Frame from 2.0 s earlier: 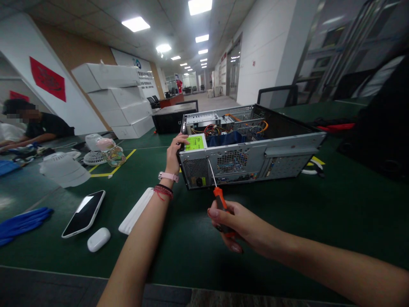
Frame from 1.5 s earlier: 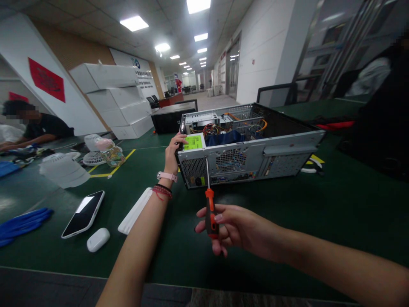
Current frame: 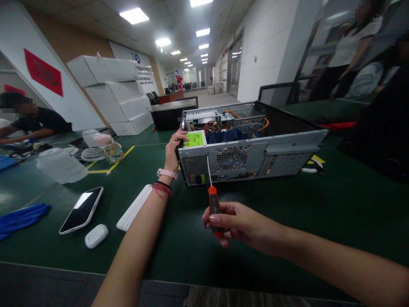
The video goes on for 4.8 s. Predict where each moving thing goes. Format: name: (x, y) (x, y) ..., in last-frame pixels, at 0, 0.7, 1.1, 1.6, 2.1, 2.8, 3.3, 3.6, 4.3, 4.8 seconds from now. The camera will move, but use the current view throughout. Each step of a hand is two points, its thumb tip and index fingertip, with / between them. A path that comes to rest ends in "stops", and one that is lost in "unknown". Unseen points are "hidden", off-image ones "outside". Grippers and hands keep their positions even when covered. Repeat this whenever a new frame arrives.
right hand: (209, 219)/(205, 221) (213, 223)/(199, 214) (211, 223)/(202, 215) (210, 220)/(207, 216) (210, 221)/(210, 209) (215, 210)/(205, 207) (209, 212)/(205, 210) (208, 213)/(205, 211) (207, 211)/(208, 211) (207, 218)/(212, 217)

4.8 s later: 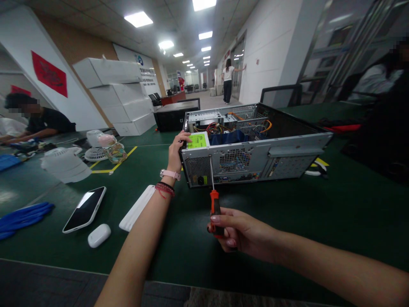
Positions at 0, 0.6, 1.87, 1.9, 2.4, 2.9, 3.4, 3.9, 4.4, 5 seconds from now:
right hand: (211, 219)/(216, 219) (213, 216)/(208, 210) (213, 215)/(205, 210) (213, 215)/(204, 210) (216, 214)/(204, 209) (212, 214)/(211, 211) (210, 214)/(210, 214) (211, 215)/(211, 214) (211, 214)/(211, 214) (212, 210)/(212, 214)

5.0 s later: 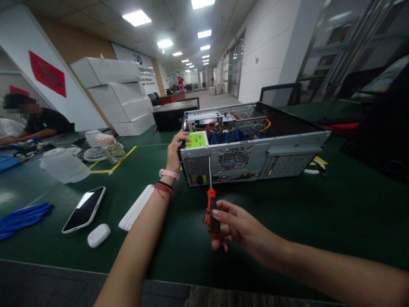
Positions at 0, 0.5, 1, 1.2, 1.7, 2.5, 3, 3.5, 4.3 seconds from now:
right hand: (211, 209)/(211, 213) (211, 210)/(208, 210) (211, 212)/(210, 212) (211, 216)/(210, 212) (212, 214)/(212, 213) (217, 206)/(210, 208) (218, 206)/(211, 208) (214, 221)/(210, 209) (211, 221)/(212, 215)

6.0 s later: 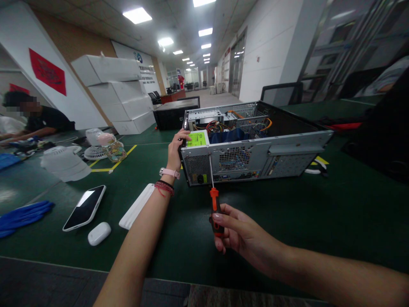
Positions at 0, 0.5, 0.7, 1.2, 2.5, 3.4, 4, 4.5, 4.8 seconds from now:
orange and black screwdriver: (214, 197) (214, 198) (214, 198) (212, 198) (208, 207) (193, 218) (193, 216) (194, 215) (197, 215)
right hand: (213, 214)/(214, 215) (216, 214)/(211, 214) (216, 213)/(211, 213) (213, 213)/(207, 211) (206, 224)/(202, 222) (193, 236)/(191, 231) (193, 232)/(190, 228) (191, 230)/(191, 228) (192, 231)/(196, 229)

